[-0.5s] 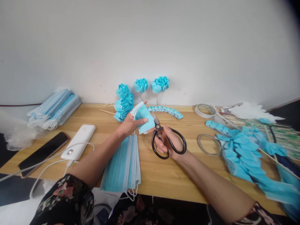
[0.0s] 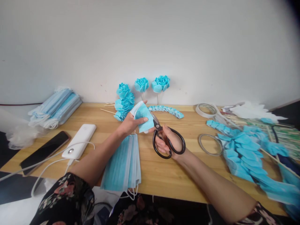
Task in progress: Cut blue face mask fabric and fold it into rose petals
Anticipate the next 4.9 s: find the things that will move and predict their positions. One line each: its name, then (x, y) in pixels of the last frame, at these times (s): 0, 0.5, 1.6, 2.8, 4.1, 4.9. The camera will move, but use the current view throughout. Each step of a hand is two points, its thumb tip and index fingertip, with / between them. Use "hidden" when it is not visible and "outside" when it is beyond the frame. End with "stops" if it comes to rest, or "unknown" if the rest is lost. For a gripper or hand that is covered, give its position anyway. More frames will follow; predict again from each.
left hand: (149, 119)/(147, 104) (147, 116)/(147, 105) (143, 110)/(144, 110) (145, 111)/(148, 111) (144, 110)/(146, 113) (145, 113)/(146, 113)
right hand: (163, 123)/(149, 132) (162, 123)/(149, 130) (163, 125)/(146, 123) (164, 123)/(151, 132) (162, 124)/(149, 120) (164, 124)/(146, 122)

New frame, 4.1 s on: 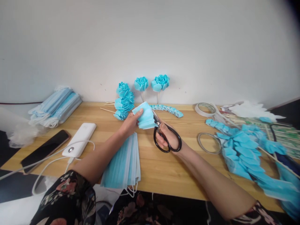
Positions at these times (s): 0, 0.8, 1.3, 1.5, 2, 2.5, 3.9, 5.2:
left hand: (144, 109)/(146, 111) (145, 112)/(146, 112) (149, 117)/(148, 117) (149, 116)/(149, 117) (149, 116)/(148, 118) (148, 115)/(148, 115) (151, 119)/(149, 120) (148, 117)/(147, 118)
right hand: (161, 122)/(149, 119) (164, 123)/(146, 121) (165, 122)/(149, 119) (162, 121)/(151, 129) (161, 121)/(153, 132) (161, 122)/(149, 116) (165, 120)/(149, 116) (171, 124)/(148, 121)

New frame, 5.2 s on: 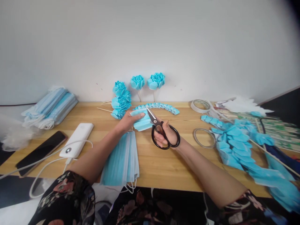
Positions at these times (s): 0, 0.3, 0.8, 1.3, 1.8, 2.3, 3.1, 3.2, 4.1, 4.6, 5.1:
black-handled scissors: (160, 128) (165, 122) (166, 121) (166, 128) (194, 133) (194, 138) stops
blue mask piece with white backing: (142, 119) (141, 116) (139, 114) (135, 111) (137, 111) (142, 113) (148, 117) stops
left hand: (145, 115)/(144, 116) (143, 112)/(142, 112) (141, 108)/(140, 110) (136, 104)/(134, 102) (137, 105)/(136, 105) (142, 106)/(141, 107) (139, 117)/(137, 122) (138, 117)/(136, 121) (137, 116)/(136, 120) (135, 115)/(133, 120) (137, 116)/(135, 122)
right hand: (167, 120)/(145, 119) (177, 112)/(151, 113) (178, 109)/(153, 108) (158, 131)/(156, 113) (191, 136)/(181, 125) (156, 131)/(155, 114) (160, 115)/(163, 108) (160, 116)/(162, 108) (160, 116)/(160, 118) stops

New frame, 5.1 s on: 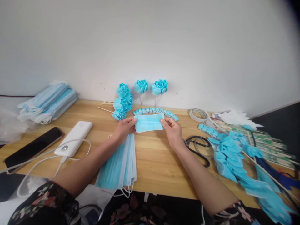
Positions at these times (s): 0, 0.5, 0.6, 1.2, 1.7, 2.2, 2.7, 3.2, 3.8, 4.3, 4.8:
blue mask piece with white backing: (149, 122) (148, 122) (147, 122) (147, 125) (150, 123) (149, 123) (151, 122) (163, 112) (141, 123) (142, 129) (144, 130)
left hand: (139, 119)/(136, 125) (139, 119)/(137, 123) (139, 118)/(137, 123) (141, 121)/(140, 123) (140, 121)/(137, 125) (140, 120)/(137, 123) (139, 118)/(135, 121) (148, 134)/(148, 134) (136, 117)/(140, 115) (140, 122)/(143, 120) (145, 126)/(151, 128)
right hand: (161, 120)/(161, 122) (160, 121)/(158, 122) (159, 121)/(158, 123) (157, 122)/(159, 126) (163, 119)/(162, 122) (162, 120)/(160, 124) (167, 118)/(169, 126) (173, 113)/(173, 117) (157, 122)/(153, 117) (153, 129)/(147, 129) (152, 127)/(152, 132)

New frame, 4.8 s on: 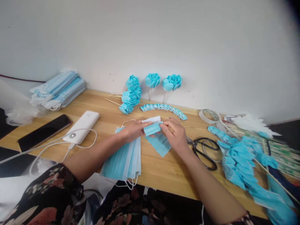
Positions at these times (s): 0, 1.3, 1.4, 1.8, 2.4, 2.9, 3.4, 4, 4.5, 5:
blue mask piece with white backing: (152, 126) (156, 130) (156, 130) (155, 127) (156, 123) (156, 122) (157, 120) (152, 118) (160, 125) (157, 124)
left hand: (155, 122)/(159, 125) (158, 127)/(162, 135) (158, 129)/(161, 136) (156, 128)/(155, 130) (153, 121)/(151, 123) (152, 121)/(151, 122) (153, 121)/(151, 123) (149, 117)/(147, 119) (158, 125)/(155, 127) (153, 121)/(152, 123)
right hand: (161, 124)/(160, 129) (162, 123)/(161, 125) (162, 124)/(161, 126) (158, 128)/(157, 129) (162, 126)/(161, 117) (162, 124)/(163, 113) (158, 126)/(160, 114) (163, 123)/(163, 113) (156, 129)/(158, 114) (161, 125)/(163, 129)

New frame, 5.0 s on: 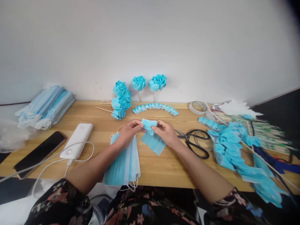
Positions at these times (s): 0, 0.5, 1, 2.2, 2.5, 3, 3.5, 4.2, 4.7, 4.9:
black-handled scissors: (192, 139) (192, 139) (192, 139) (190, 140) (191, 137) (164, 132) (160, 136) (156, 137) (159, 135) (159, 136)
blue mask piece with white backing: (149, 126) (145, 126) (144, 126) (138, 122) (138, 122) (133, 118) (134, 118) (137, 121) stops
left hand: (144, 124)/(144, 126) (147, 129)/(144, 130) (147, 129)/(146, 127) (141, 121)/(140, 120) (141, 122)/(140, 121) (136, 116)/(134, 117) (135, 116)/(134, 117) (139, 120)/(139, 120) stops
right hand: (152, 127)/(155, 130) (152, 128)/(153, 129) (151, 129)/(151, 130) (194, 145)/(186, 133) (197, 141)/(187, 130) (163, 128)/(151, 132) (160, 132)/(150, 137) (155, 133)/(146, 136) (157, 131)/(149, 135) (156, 131)/(150, 136)

